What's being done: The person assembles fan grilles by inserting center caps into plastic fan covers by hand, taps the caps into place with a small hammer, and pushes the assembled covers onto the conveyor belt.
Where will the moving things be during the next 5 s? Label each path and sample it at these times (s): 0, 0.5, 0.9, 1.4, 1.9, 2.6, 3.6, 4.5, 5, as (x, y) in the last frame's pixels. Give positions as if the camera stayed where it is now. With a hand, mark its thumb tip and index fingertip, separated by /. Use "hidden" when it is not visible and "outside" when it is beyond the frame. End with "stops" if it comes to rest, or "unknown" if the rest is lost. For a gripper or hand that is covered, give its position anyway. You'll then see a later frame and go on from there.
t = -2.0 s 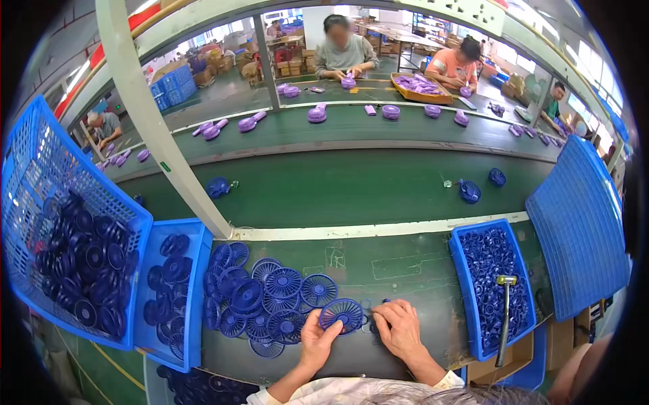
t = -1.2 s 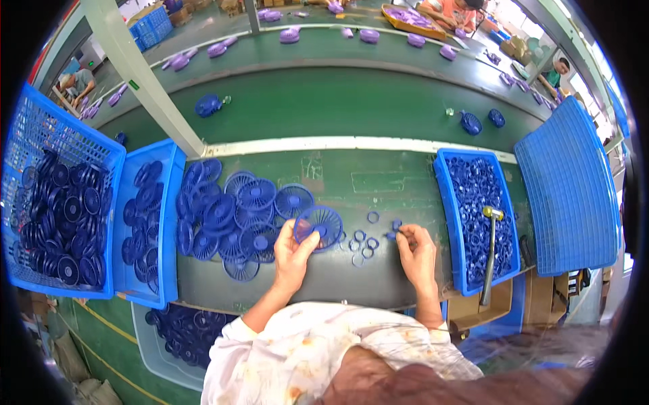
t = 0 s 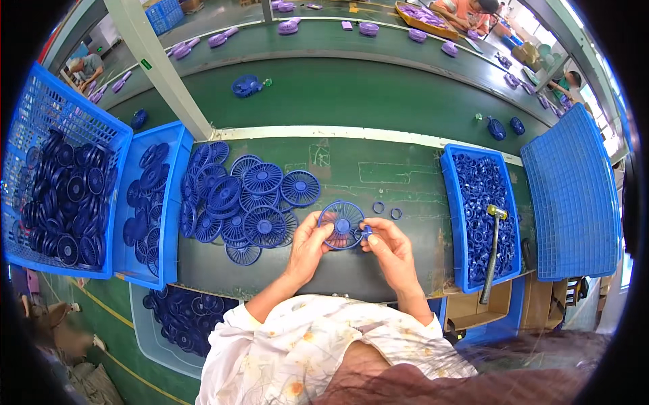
blue round fan grille: (342, 225) (342, 234) (343, 233) (344, 234) (368, 207) (388, 162) (394, 158) stops
blue round fan grille: (300, 188) (300, 188) (300, 188) (300, 188) (300, 188) (300, 188) (302, 193) (341, 233) (347, 240)
small blue ring cap: (366, 232) (357, 239) (348, 233) (343, 233) hidden hidden hidden hidden hidden
small blue ring cap: (396, 214) (396, 214) (396, 214) (396, 214) (398, 221) (403, 220) (424, 220) (353, 240) (348, 242)
left hand: (329, 225)/(335, 219) (330, 231)/(334, 226) (331, 228)/(338, 225) (334, 231)/(340, 227) (370, 215)/(366, 199) (383, 183)/(385, 162) (305, 199)/(301, 185) (328, 224)/(336, 223) (338, 227)/(345, 231)
right hand: (368, 240)/(366, 221) (360, 245)/(359, 228) (348, 242)/(351, 226) (345, 241)/(348, 229) (389, 229)/(399, 215) (390, 227)/(395, 226) (410, 223)/(420, 214) (352, 248)/(357, 232) (349, 247)/(353, 234)

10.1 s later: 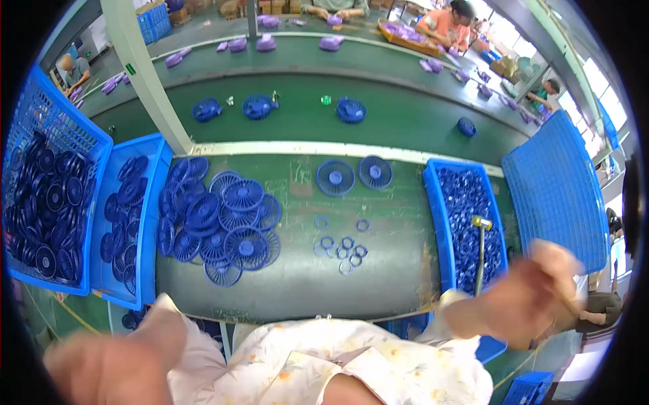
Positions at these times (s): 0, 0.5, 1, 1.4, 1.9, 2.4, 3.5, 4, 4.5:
blue round fan grille: (243, 194) (240, 198) (265, 204) (323, 250) (321, 256) (313, 259) (326, 271) (339, 273) (335, 272)
small blue ring cap: (362, 225) (357, 230) (376, 237) (351, 259) (324, 255) hidden hidden hidden hidden
right hand: (526, 279)/(533, 262) (369, 238)/(370, 228) (380, 244)/(380, 236) (356, 270)/(356, 250) (331, 265)/(331, 248) (322, 269)/(322, 257) (376, 298)/(387, 299) (410, 352)/(420, 350) (390, 362)/(395, 356)

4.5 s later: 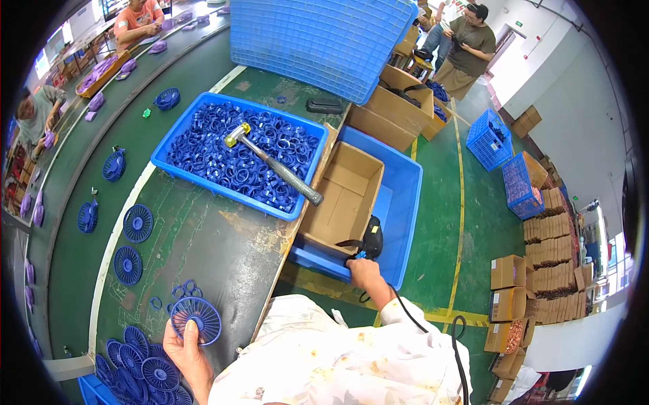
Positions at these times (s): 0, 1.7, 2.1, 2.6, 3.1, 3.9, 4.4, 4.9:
blue round fan grille: (196, 321) (186, 320) (165, 333) (163, 326) (170, 261) (170, 220) stops
blue round fan grille: (132, 360) (132, 360) (132, 360) (132, 360) (132, 360) (132, 360) (129, 355) (157, 333)
small blue ring cap: hidden hidden (178, 293) (187, 290) (207, 268) (209, 275) (173, 311) (166, 320)
left hand: (191, 322)/(188, 316) (190, 323)/(182, 315) (170, 333)/(164, 327) (164, 325)/(161, 320) (173, 259)/(169, 256) (164, 311)/(132, 300) (154, 341)/(115, 317) (148, 327)/(156, 325)
right hand: (353, 273)/(350, 265) (374, 279)/(381, 279) (371, 290)/(377, 285) (209, 279)/(199, 280) (220, 264)/(218, 261) (223, 261)/(213, 258) (190, 305)/(176, 297) (187, 317)/(173, 307)

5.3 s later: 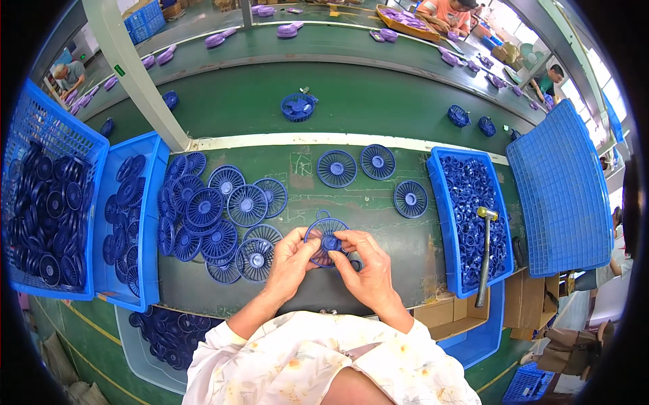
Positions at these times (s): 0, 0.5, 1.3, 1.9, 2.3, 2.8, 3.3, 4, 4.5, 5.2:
blue round fan grille: (329, 242) (337, 247) (295, 206) (361, 206) stops
blue round fan grille: (269, 197) (269, 197) (269, 197) (269, 197) (269, 197) (276, 184) (319, 235) (334, 250) (336, 264) (425, 254)
small blue ring cap: hidden hidden hidden hidden (378, 248) (363, 255) (351, 249) (336, 250) hidden hidden
left hand: (316, 241)/(319, 236) (329, 255)/(332, 240) (297, 213)/(290, 205) (355, 216)/(366, 203) (327, 223)/(328, 190) (291, 207)/(272, 150) (305, 225)/(311, 227) (325, 241)/(331, 242) (333, 256)/(338, 252) (298, 272)/(303, 225)
right hand: (334, 255)/(338, 236) (338, 253)/(343, 240) (339, 229)/(342, 220) (323, 271)/(328, 264) (386, 251)/(383, 247) (362, 254)/(358, 246) (354, 255)/(351, 240) (335, 259)/(337, 244) (337, 277)/(341, 261) (414, 267)/(419, 251)

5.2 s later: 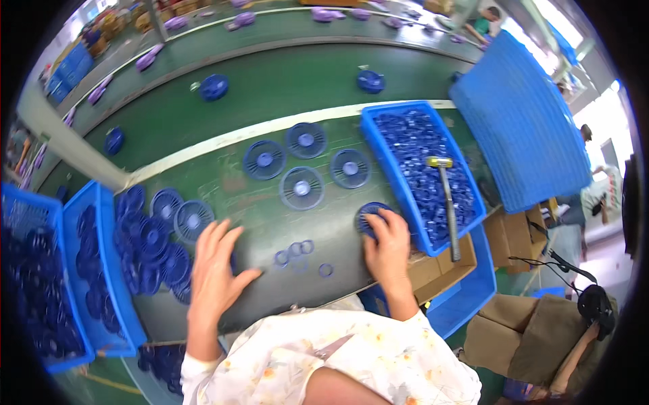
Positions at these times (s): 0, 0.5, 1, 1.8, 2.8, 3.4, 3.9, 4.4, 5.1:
blue round fan grille: (218, 268) (204, 275) (244, 262) (271, 254) (279, 249) (257, 234) (216, 182) (207, 170) (207, 170)
blue round fan grille: (194, 221) (194, 221) (194, 221) (194, 221) (194, 221) (194, 221) (194, 221) (190, 230) (256, 247)
small blue ring cap: (326, 269) (318, 269) (321, 255) (292, 252) (282, 247) hidden hidden hidden hidden
small blue ring cap: hidden hidden hidden hidden hidden (298, 248) (306, 248) (320, 242) (297, 246)
left hand: (251, 278)/(236, 231) (221, 297)/(215, 261) (237, 250)/(249, 237) (245, 237)/(273, 239) (263, 243)/(279, 241) (261, 233)/(258, 222) (223, 193)/(222, 176) (213, 243)/(192, 203) (245, 234)/(247, 240)
right hand: (367, 236)/(366, 219) (311, 282)/(314, 267) (319, 265)/(317, 245) (293, 266)/(289, 244) (286, 257)/(284, 241) (303, 251)/(305, 229) (310, 260)/(310, 249) (325, 244)/(323, 239) (301, 251)/(294, 234)

